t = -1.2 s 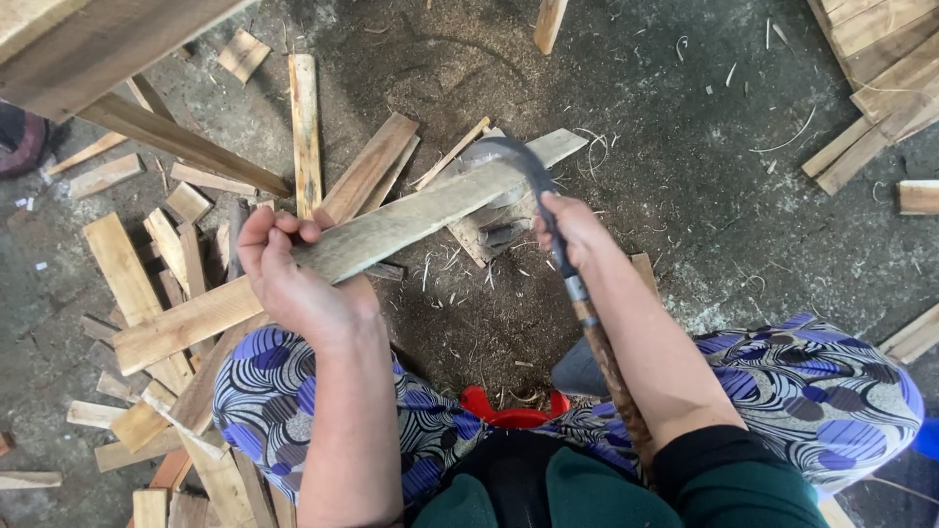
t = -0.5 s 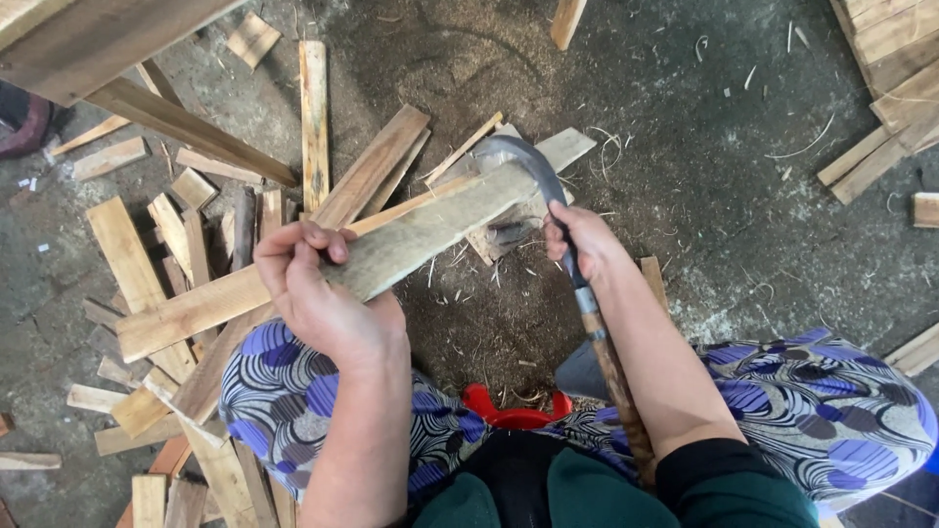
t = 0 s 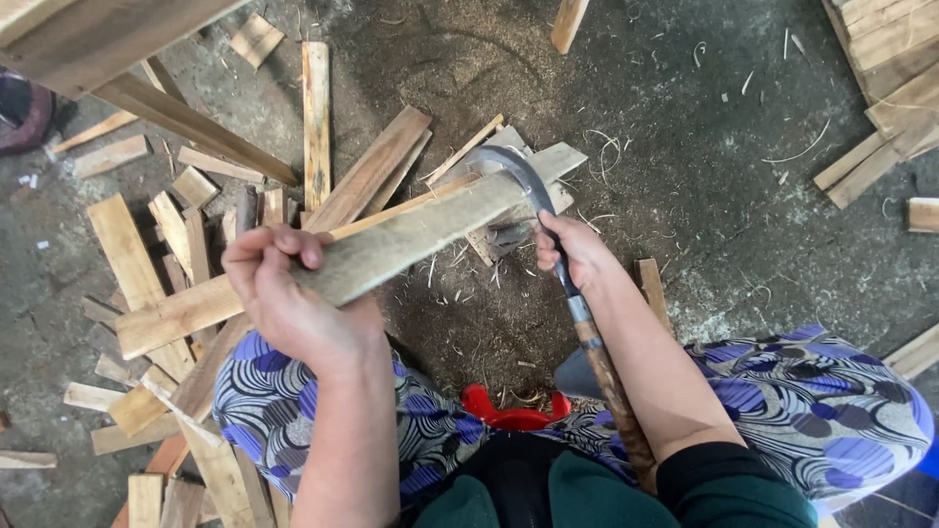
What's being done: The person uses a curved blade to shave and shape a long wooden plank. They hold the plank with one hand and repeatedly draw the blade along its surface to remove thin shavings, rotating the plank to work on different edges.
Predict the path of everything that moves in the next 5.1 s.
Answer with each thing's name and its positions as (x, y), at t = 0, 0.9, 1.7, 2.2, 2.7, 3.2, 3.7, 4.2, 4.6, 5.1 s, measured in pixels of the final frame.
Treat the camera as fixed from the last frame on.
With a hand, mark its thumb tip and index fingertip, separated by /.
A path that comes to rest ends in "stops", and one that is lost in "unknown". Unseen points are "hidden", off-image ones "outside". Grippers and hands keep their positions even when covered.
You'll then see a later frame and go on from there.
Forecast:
curved billhook blade with wooden handle: (569, 289) (561, 298) (539, 316) (553, 315) (541, 323) (544, 317) (535, 322) (519, 336) (523, 331) (561, 302)
pale grey-green wooden plank: (437, 224) (462, 222) (464, 221) (455, 223) (459, 232) (452, 227) (461, 225) (461, 223) (456, 220) (463, 226)
left hand: (293, 251)/(273, 249) (319, 246)/(307, 242) (323, 246)/(311, 243) (310, 252)/(295, 251) (309, 253)/(298, 254) (314, 252)/(303, 252) (315, 252)/(300, 251) (315, 251)/(303, 254) (307, 251)/(271, 245) (361, 218)/(310, 219)
right hand: (542, 212)/(541, 227) (521, 216)/(519, 231) (502, 236)/(500, 252) (510, 229)/(508, 245) (491, 236)/(489, 253) (494, 240)/(493, 256) (489, 239)/(491, 257) (473, 254)/(476, 270) (470, 247)/(473, 269) (522, 226)/(521, 240)

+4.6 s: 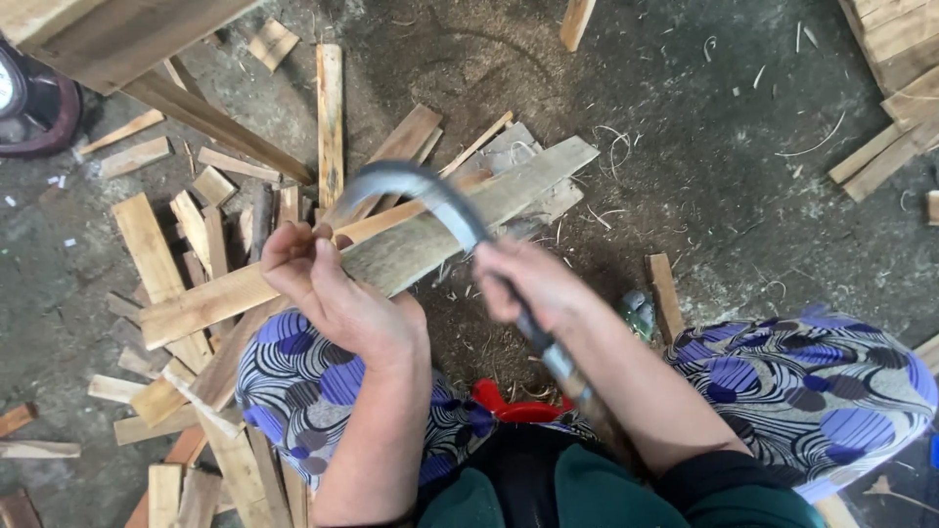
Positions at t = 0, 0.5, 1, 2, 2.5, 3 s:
curved billhook blade with wooden handle: (533, 330) (571, 302) (582, 289) (552, 322) (548, 338) (558, 310)
pale grey-green wooden plank: (467, 217) (473, 224) (478, 224) (488, 217) stops
left hand: (319, 247)/(284, 241) (371, 215)/(321, 216) (332, 229)/(354, 261) (328, 251)/(375, 272) (340, 252)/(388, 273) (349, 252)/(399, 272)
right hand: (480, 246)/(483, 268) (532, 225)/(531, 239) (544, 209)/(542, 224) (505, 227)/(504, 245) (496, 240)/(497, 260) (510, 223)/(506, 244)

